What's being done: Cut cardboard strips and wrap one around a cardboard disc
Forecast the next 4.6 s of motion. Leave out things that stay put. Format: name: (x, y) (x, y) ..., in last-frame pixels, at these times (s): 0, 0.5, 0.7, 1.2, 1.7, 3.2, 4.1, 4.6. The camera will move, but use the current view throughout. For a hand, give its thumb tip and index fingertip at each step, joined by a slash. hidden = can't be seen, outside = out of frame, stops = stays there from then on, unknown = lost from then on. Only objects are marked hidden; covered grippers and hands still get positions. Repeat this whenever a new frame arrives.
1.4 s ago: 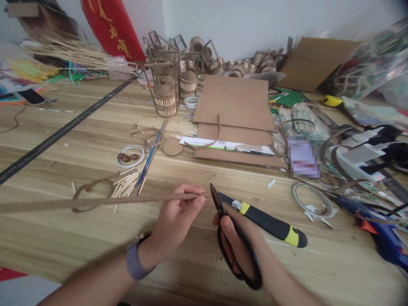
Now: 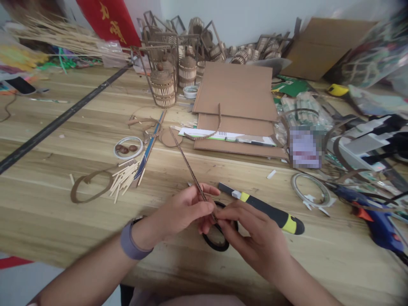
long cardboard strip: (193, 174) (222, 175) (213, 173) (213, 174) (235, 175) (234, 174) (231, 174) (227, 172)
left hand: (220, 206)/(217, 196) (226, 214)/(222, 219) (221, 208)/(215, 222) (216, 213)/(214, 223) (208, 211)/(209, 225) (217, 210)/(217, 216) (218, 211)/(216, 221) (219, 208)/(223, 220)
right hand: (221, 217)/(214, 223) (236, 206)/(233, 212) (226, 208)/(223, 213) (225, 208)/(221, 214) (221, 211)/(217, 219) (225, 210)/(219, 214) (221, 215)/(222, 209) (226, 210)/(218, 210)

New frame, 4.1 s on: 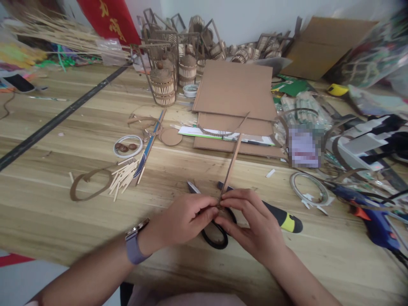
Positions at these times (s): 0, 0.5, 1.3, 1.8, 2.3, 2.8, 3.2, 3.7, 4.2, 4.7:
left hand: (217, 209)/(215, 220) (218, 206)/(222, 218) (217, 207)/(215, 222) (217, 205)/(217, 217) (218, 208)/(217, 222) (219, 207)/(218, 221) (221, 208)/(220, 221) (217, 207)/(219, 222) (221, 206)/(223, 217) (218, 211)/(215, 229)
right hand: (220, 213)/(221, 208) (225, 209)/(217, 208) (227, 206)/(225, 208) (223, 207)/(218, 207) (231, 206)/(227, 208) (224, 207)/(221, 209) (229, 208)/(225, 211) (226, 207)/(222, 211) (225, 210)/(222, 212) (230, 208)/(225, 210)

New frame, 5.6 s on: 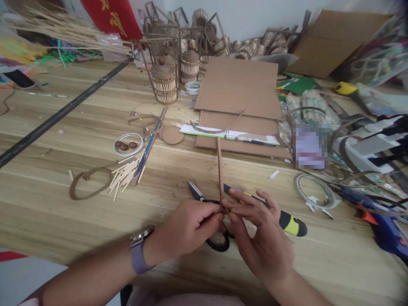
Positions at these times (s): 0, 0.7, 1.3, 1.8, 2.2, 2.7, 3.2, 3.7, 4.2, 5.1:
long cardboard strip: (221, 178) (233, 170) (225, 172) (225, 177) (229, 173) (226, 177) (230, 175) (231, 178) (226, 175) (228, 176)
left hand: (222, 215)/(217, 233) (220, 210)/(221, 224) (221, 206)/(223, 219) (220, 211)/(219, 227) (222, 206)/(224, 218) (217, 212)/(218, 229) (224, 208)/(230, 215) (218, 211)/(220, 225) (221, 208)/(223, 218) (222, 208)/(223, 221)
right hand: (233, 212)/(230, 217) (230, 213)/(226, 217) (224, 213)/(224, 212) (235, 208)/(231, 212) (228, 211)/(225, 215) (235, 210)/(231, 214) (227, 213)/(226, 217) (230, 209)/(227, 212) (224, 211)/(222, 212) (226, 213)/(223, 214)

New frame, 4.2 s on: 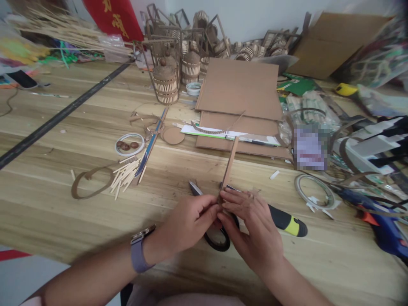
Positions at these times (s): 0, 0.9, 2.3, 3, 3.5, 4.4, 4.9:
long cardboard strip: (227, 175) (229, 176) (229, 178) (226, 184) (227, 182) (220, 190) (215, 195)
left hand: (222, 207)/(224, 218) (222, 208)/(224, 221) (219, 212)/(218, 224) (219, 213)/(215, 227) (221, 210)/(220, 224) (223, 208)/(212, 225) (227, 223)/(214, 225)
right hand: (225, 211)/(222, 212) (226, 212)/(224, 213) (227, 211)/(226, 217) (235, 210)/(231, 211) (228, 211)/(226, 216) (227, 212)/(225, 207) (229, 218)/(224, 215)

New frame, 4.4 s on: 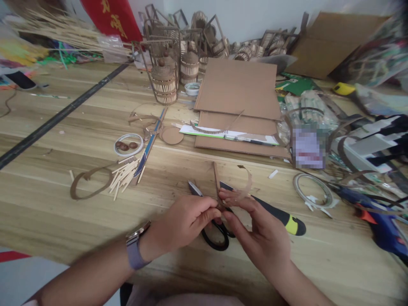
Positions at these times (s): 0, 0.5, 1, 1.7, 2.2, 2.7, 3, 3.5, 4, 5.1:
long cardboard strip: (219, 190) (213, 194) (226, 190) (216, 188) (208, 189) (207, 188) (213, 187) (207, 190) (205, 188) (213, 189)
left hand: (222, 208)/(211, 225) (225, 222)/(213, 224) (216, 204)/(208, 210) (217, 208)/(211, 214) (213, 210)/(210, 217) stops
right hand: (226, 211)/(224, 206) (228, 218)/(223, 214) (239, 211)/(267, 178) (225, 208)/(222, 206) (223, 210)/(219, 211) (227, 208)/(221, 212) (225, 206)/(222, 209) (223, 209)/(219, 213) (225, 208)/(220, 211) (227, 204)/(224, 210)

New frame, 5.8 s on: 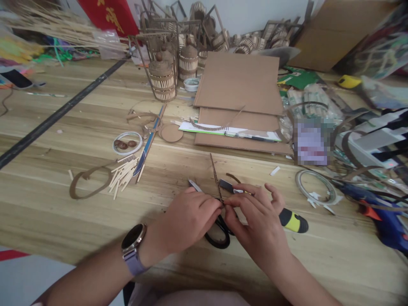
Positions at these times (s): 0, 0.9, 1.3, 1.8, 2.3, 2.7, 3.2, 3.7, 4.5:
long cardboard strip: (219, 187) (223, 183) (228, 190) (224, 195) (221, 195) (223, 196) (229, 191) (225, 195) (229, 194)
left hand: (221, 208)/(216, 215) (215, 195)/(216, 202) (220, 205)/(224, 216) (221, 212)/(225, 221) (225, 217)/(227, 223) (234, 223)/(223, 226) (218, 213)/(219, 227) (219, 212)/(223, 224) (223, 213)/(220, 225)
right hand: (231, 201)/(227, 210) (224, 208)/(221, 195) (229, 210)/(220, 205) (228, 215)/(227, 213) (234, 212)/(232, 219) (235, 219)/(229, 225) (233, 220)/(225, 223) (236, 214)/(234, 219) (239, 214)/(237, 217)

